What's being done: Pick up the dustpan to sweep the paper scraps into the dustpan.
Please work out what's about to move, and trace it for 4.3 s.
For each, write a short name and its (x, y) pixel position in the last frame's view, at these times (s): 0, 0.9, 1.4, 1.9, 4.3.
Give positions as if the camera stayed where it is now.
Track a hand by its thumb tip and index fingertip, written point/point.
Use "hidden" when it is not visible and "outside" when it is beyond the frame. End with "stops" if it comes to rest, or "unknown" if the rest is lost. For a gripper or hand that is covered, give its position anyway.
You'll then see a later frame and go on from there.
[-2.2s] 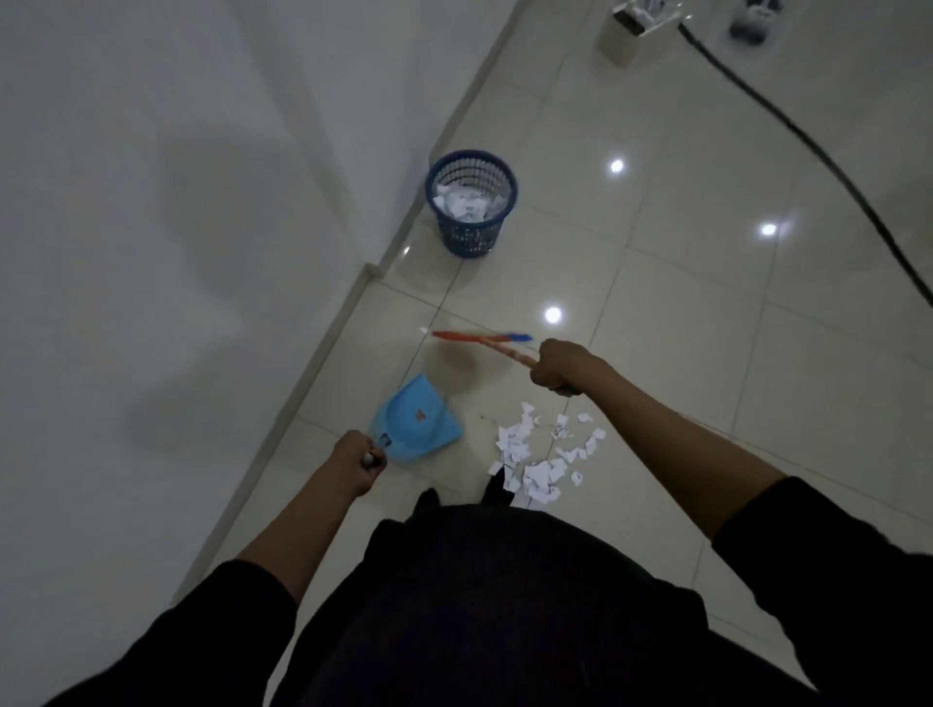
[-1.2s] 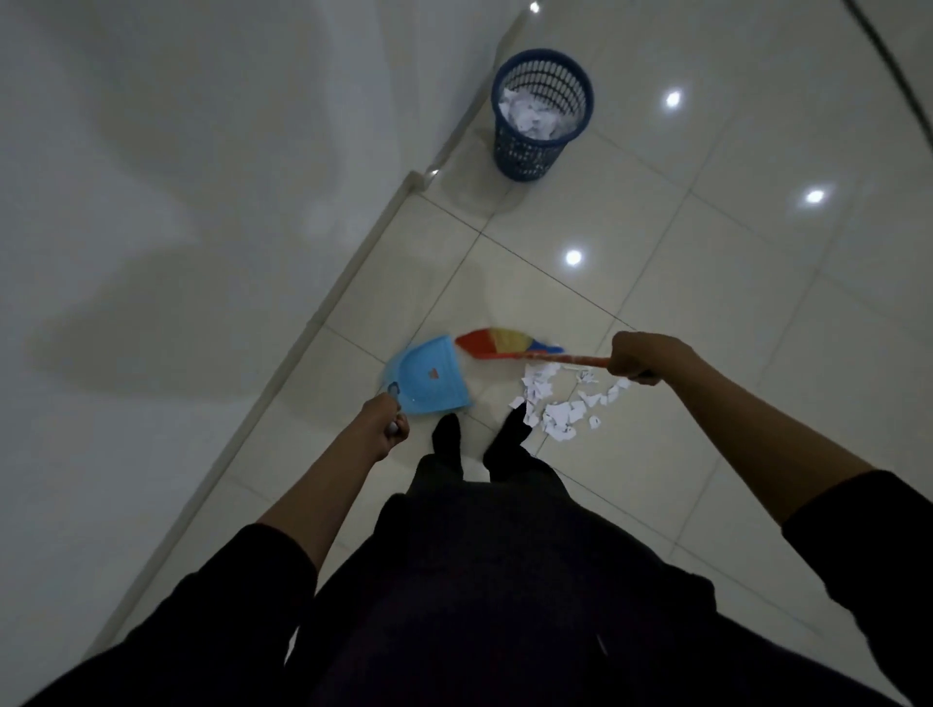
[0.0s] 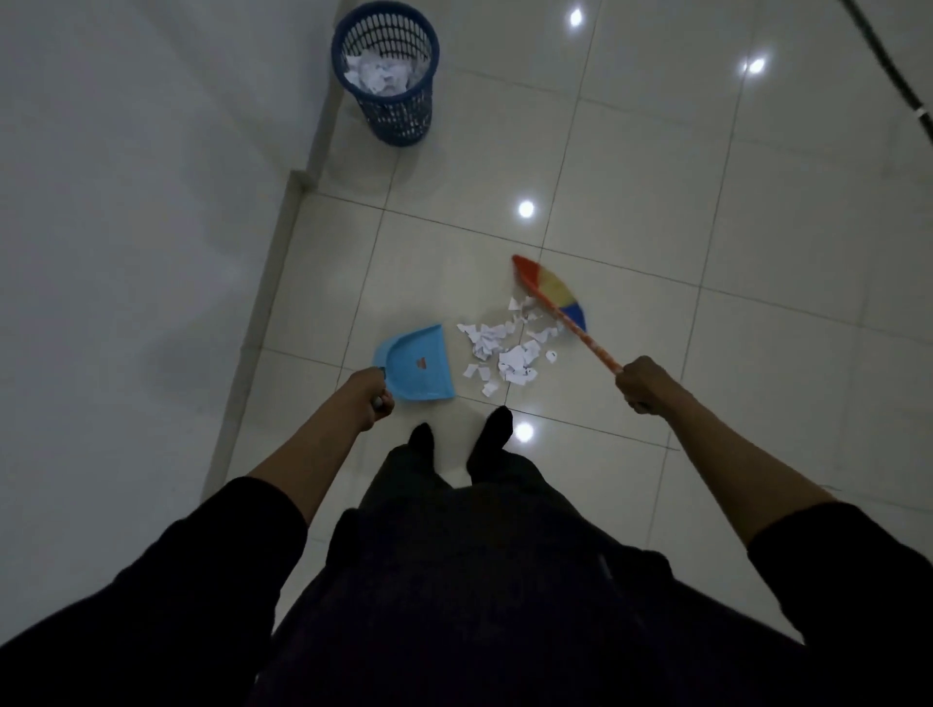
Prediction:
blue long-handled dustpan: (415, 364) (439, 386) (439, 413) (395, 415) (327, 448)
orange broom with multicolored bristles: (566, 319) (557, 385) (498, 429) (486, 407) (389, 440)
pile of white paper scraps: (506, 350) (496, 375) (473, 389) (435, 377) (380, 399)
left hand: (377, 390)/(393, 384) (379, 394)/(393, 392) (388, 419)/(401, 415) (331, 433)/(337, 423) (274, 478)/(263, 485)
right hand: (629, 385)/(629, 391) (629, 488)/(630, 476) (549, 521)/(539, 528) (563, 504)/(554, 500) (473, 494)/(473, 504)

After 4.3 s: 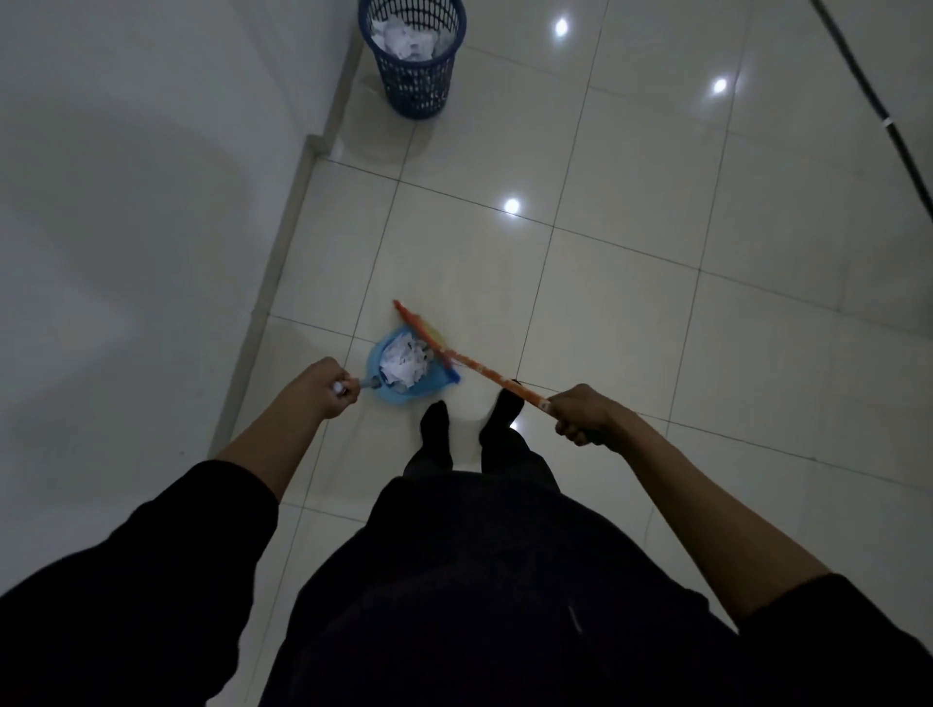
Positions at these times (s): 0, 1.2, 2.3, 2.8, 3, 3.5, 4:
blue long-handled dustpan: (405, 367) (323, 350) (352, 289) (414, 100) (435, 2) outside outside
orange broom with multicolored bristles: (466, 361) (380, 320) (460, 253) (523, 80) (558, 13) outside outside
pile of white paper scraps: (405, 360) (341, 354) (366, 295) (397, 128) (398, 47) outside outside
left hand: (348, 398)/(346, 398) (260, 384)/(257, 386) (286, 333)/(291, 318) (328, 168)/(339, 153) (347, 92)/(353, 66) outside outside
right hand: (555, 409)/(551, 423) (465, 341)/(475, 356) (537, 298)/(548, 322) (628, 199)/(621, 215) (657, 153)/(648, 178) (683, 67)/(675, 97) outside

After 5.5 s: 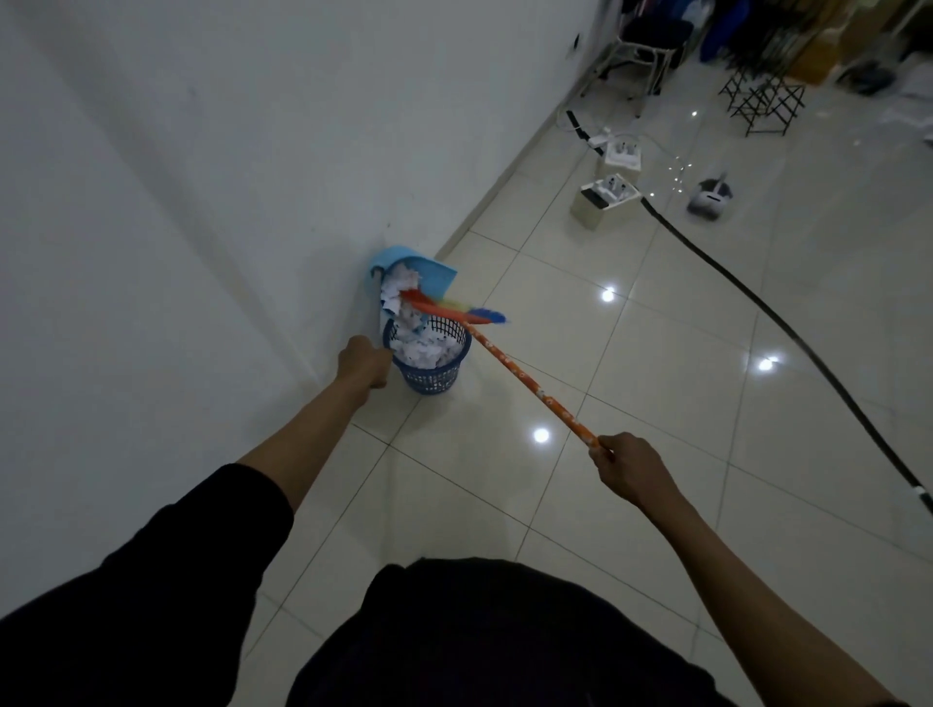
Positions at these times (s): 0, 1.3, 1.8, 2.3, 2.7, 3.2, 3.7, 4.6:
blue long-handled dustpan: (411, 276) (404, 277) (397, 266) (376, 352) (349, 463) (320, 526) (223, 547) (176, 448)
orange broom with multicolored bristles: (496, 351) (501, 361) (542, 374) (534, 420) (525, 486) (429, 482) (323, 463) (233, 364)
pile of white paper scraps: (401, 296) (424, 348) stops
left hand: (382, 357)/(380, 361) (358, 392)/(354, 392) (362, 438)/(366, 441) (355, 524)/(359, 521) (353, 585)/(358, 588) (307, 607)/(311, 611) (178, 545)/(181, 548) (94, 428)/(91, 424)
right hand: (596, 447)/(601, 466) (591, 463)/(594, 480) (613, 460)/(614, 474) (609, 488)/(614, 507) (585, 519)/(590, 523) (498, 503)/(505, 505) (394, 453)/(399, 449) (237, 324)/(242, 327)

